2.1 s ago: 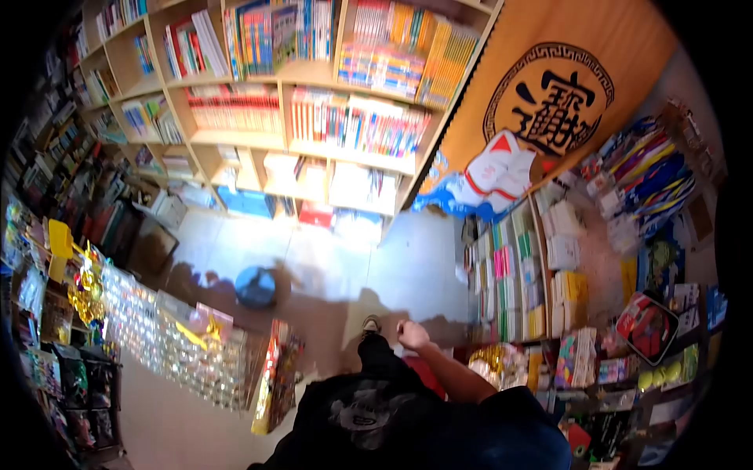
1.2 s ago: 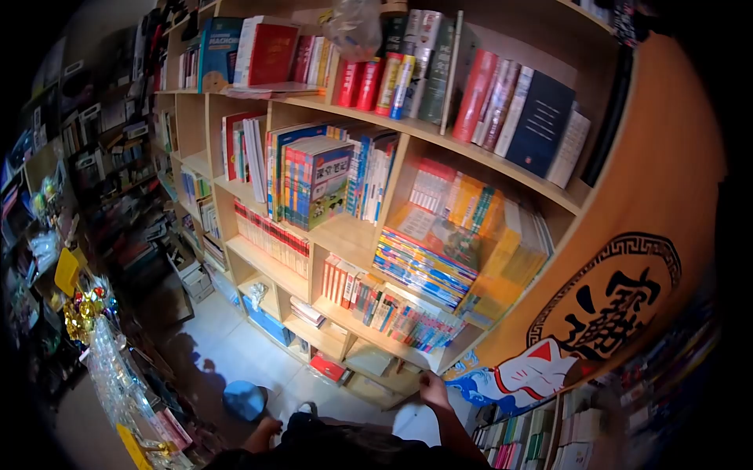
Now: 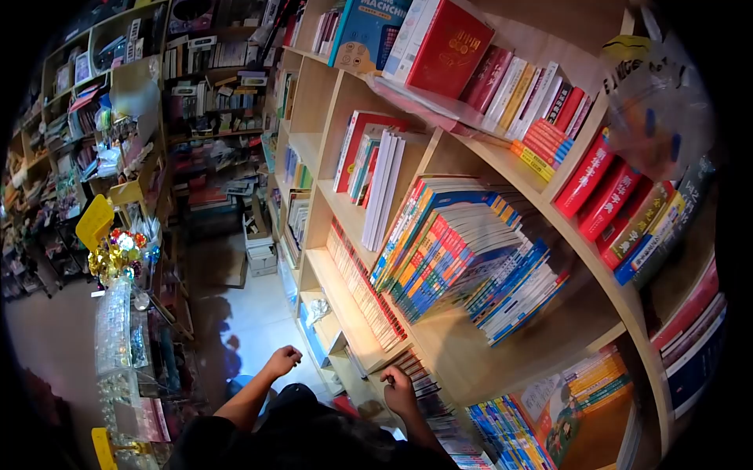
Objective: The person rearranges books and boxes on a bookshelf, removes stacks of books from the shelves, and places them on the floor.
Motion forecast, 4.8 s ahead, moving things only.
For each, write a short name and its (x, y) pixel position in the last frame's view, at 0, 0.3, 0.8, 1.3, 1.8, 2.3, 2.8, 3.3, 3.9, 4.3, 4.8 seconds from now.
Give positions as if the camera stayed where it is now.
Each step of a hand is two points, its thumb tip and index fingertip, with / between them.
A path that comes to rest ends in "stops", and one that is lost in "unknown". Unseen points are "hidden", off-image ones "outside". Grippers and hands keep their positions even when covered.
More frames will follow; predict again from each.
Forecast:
teal learning machine box: (369, 34) (369, 34) (369, 34) (369, 34) (369, 34) (372, 35) (351, 8) (358, 5) (360, 10) (361, 19) (401, 28)
left hand: (298, 356)/(300, 356) (303, 313)/(304, 313) (291, 230)/(293, 231) (306, 187)/(306, 188) (318, 108)/(318, 101) (316, 69)/(320, 50) stops
right hand: (390, 385)/(384, 379) (377, 360)/(370, 354) (317, 281)/(309, 273) (319, 252)/(312, 244) (315, 202)/(315, 198) (346, 74)/(353, 50) (332, 24)/(326, 7) outside outside outside outside

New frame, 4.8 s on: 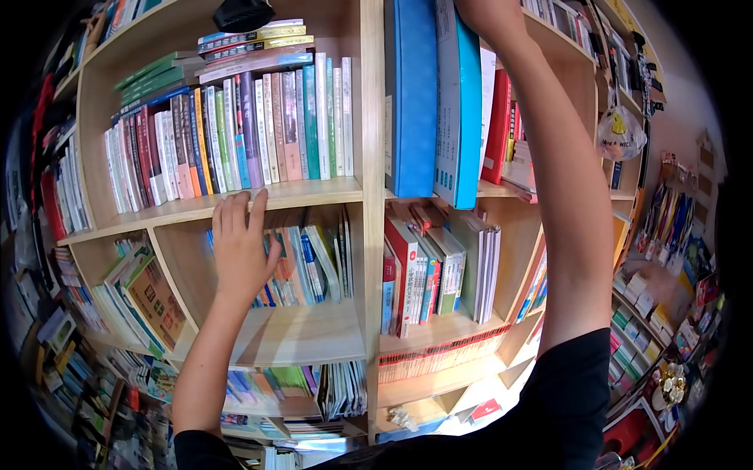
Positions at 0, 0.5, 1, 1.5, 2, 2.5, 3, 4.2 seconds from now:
teal learning machine box: (459, 106) (442, 112) hidden hidden hidden hidden hidden hidden
large blue box: (412, 98) (412, 98) (412, 98) (404, 128) (408, 124) (415, 95) (420, 96) (425, 108)
right hand: outside outside (445, 49)/(448, 40) (388, 46)/(414, 16) (385, 85)/(419, 42) (398, 167)/(426, 124) (411, 165)/(440, 128) (412, 164)/(439, 131)

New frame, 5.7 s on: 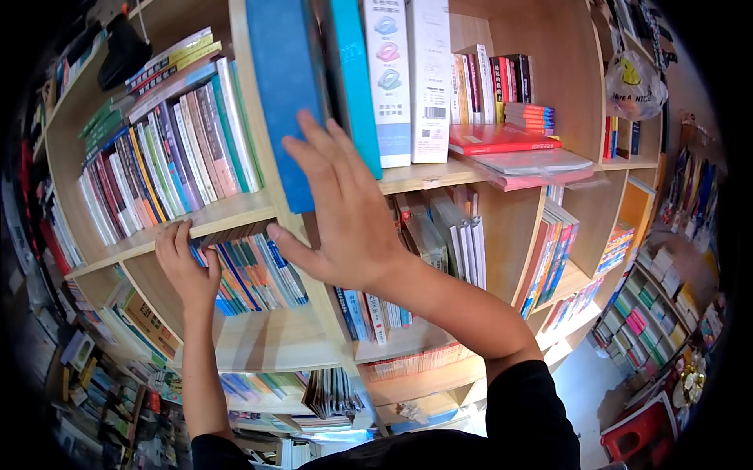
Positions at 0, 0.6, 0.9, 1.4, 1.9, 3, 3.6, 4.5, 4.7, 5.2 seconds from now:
large blue box: (286, 94) (315, 89) (307, 82) (313, 80) (310, 95) hidden (297, 106) (296, 90) stops
thin red book: (502, 139) (502, 139) (502, 139) (491, 139) (486, 137) (433, 90) (449, 92) hidden hidden hidden
left hand: (202, 247)/(187, 221) (291, 163)/(235, 107) (336, 139)/(268, 73) (336, 138)/(265, 75) (332, 141)/(260, 80) unknown
right hand: (282, 227)/(296, 143) (450, 289)/(437, 238) (516, 86)/(516, 74) (526, 132)/(555, 137) (520, 128)/(543, 137) (423, 62)/(416, 31) (462, 46)/(458, 33) (447, 110)/(429, 49) (454, 108)/(434, 46) (441, 33)/outside

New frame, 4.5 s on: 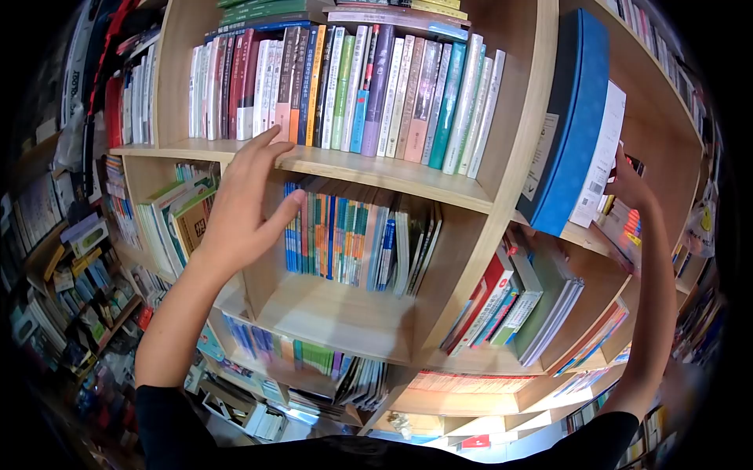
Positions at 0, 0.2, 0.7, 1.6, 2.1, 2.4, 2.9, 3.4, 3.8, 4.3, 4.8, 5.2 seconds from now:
white box with pastel pictures: (610, 165) (610, 165) (610, 165) (610, 165) (610, 165) (604, 173) (606, 159) (597, 152) stops
white box with barcode: (599, 155) (599, 155) (599, 155) (599, 155) (599, 155) (617, 198) (623, 181) (615, 154) (614, 157) stops
left hand: (295, 194)/(289, 142) (271, 189)/(268, 137) (273, 188)/(265, 138) (265, 179)/(264, 141) stops
right hand: (599, 190)/(604, 135) (604, 191)/(610, 137) (634, 142)/(643, 117) (356, 185)/(376, 150) (538, 154)/(576, 138) (619, 156)/(639, 180) (607, 144)/(647, 168) (600, 146)/(624, 131) (631, 150)/(633, 154) (607, 211)/(609, 219) (612, 148)/(622, 140) (611, 133)/(619, 149)

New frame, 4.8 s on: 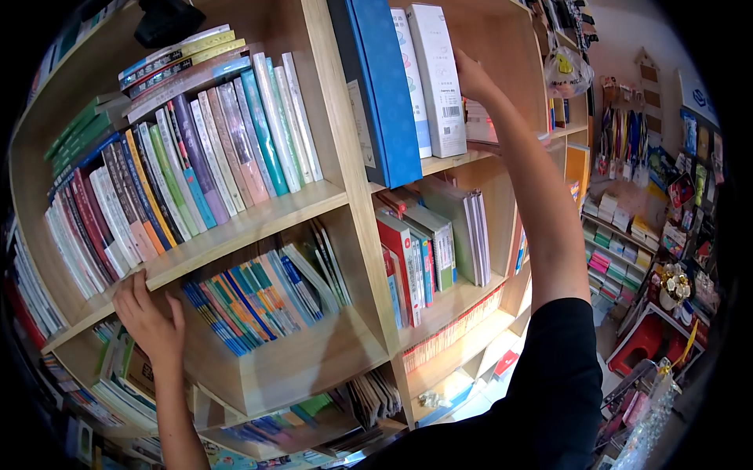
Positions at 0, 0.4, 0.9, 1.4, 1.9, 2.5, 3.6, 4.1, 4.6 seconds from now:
white box with barcode: (438, 81) (438, 82) (424, 72) (428, 83) (422, 69) stops
stack of books with yellow and pink spines: (184, 69) (184, 69) (184, 69) (184, 69) (184, 69) (184, 69) (177, 69) (164, 73) (148, 87)
right hand: (433, 68)/(441, 55) (421, 59)/(440, 65) (418, 82)/(437, 64) (428, 107)/(446, 56) (452, 100)/(468, 68) (257, 216)/(241, 164) (224, 88)/(247, 37) (200, 87)/(236, 41) (196, 83)/(158, 34)

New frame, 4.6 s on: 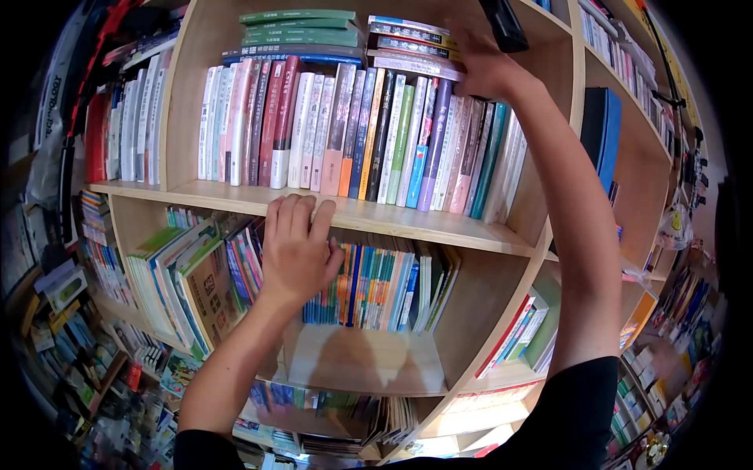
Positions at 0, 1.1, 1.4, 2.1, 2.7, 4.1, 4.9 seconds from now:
stack of books with yellow and pink spines: (414, 48) (416, 46) (419, 45) (421, 36) (407, 30) (431, 52) (430, 52)
left hand: (330, 242)/(329, 202) (333, 239)/(329, 203) (331, 239)/(328, 204) (333, 238)/(329, 204) (332, 238)/(327, 203) (347, 212)/(342, 186) (414, 62)/(373, 47)
right hand: (458, 81)/(450, 15) (448, 81)/(437, 21) (450, 80)/(442, 24) (457, 75)/(453, 21) (419, 76)/(430, 16) (477, 38)/(488, 43) (475, 50)/(479, 59)

